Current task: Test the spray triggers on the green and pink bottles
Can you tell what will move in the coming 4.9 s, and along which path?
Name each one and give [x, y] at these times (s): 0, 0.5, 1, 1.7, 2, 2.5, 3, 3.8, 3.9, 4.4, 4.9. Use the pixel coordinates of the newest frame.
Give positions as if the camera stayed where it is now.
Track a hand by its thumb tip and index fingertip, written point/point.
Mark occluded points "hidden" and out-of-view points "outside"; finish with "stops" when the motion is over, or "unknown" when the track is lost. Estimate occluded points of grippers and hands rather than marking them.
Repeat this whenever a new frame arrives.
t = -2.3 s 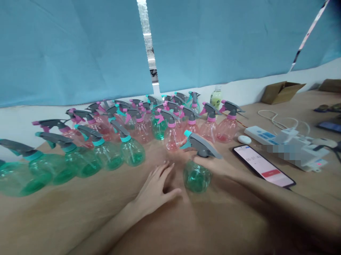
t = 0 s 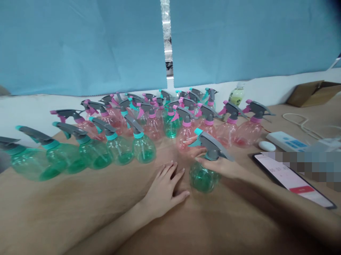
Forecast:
right hand: [197, 158]/[194, 157] [199, 159]/[190, 142] [200, 159]/[191, 142] [201, 158]/[191, 146] [200, 156]/[199, 150] [200, 159]/[191, 139] unknown

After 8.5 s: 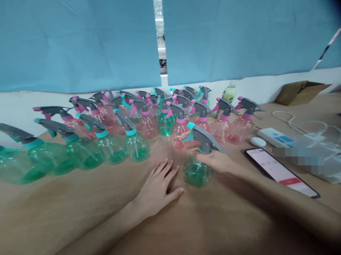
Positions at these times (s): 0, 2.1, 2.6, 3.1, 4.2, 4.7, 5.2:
green spray bottle: [199, 163] [199, 161] [198, 160] [199, 160] [160, 139] stops
right hand: [193, 153]/[185, 139] [193, 152]/[184, 133] [186, 154]/[188, 141] [195, 165]/[199, 142] [154, 142]/[163, 126] [184, 132]/[188, 124] [176, 131]/[183, 125]

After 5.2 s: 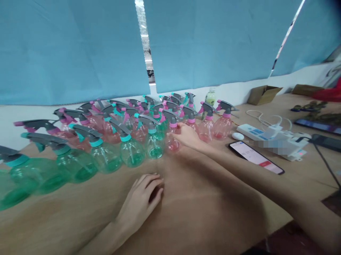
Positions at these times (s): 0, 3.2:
pink spray bottle: [174, 134] [193, 161]
left hand: [160, 189]/[164, 184] [182, 193]/[177, 169]
right hand: [169, 134]/[175, 128] [188, 155]/[183, 147]

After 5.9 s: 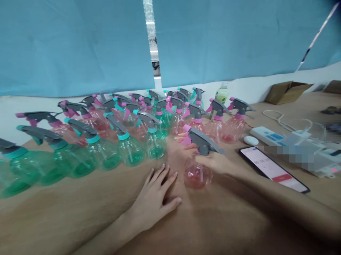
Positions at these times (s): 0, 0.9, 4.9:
pink spray bottle: [199, 164] hidden [196, 171]

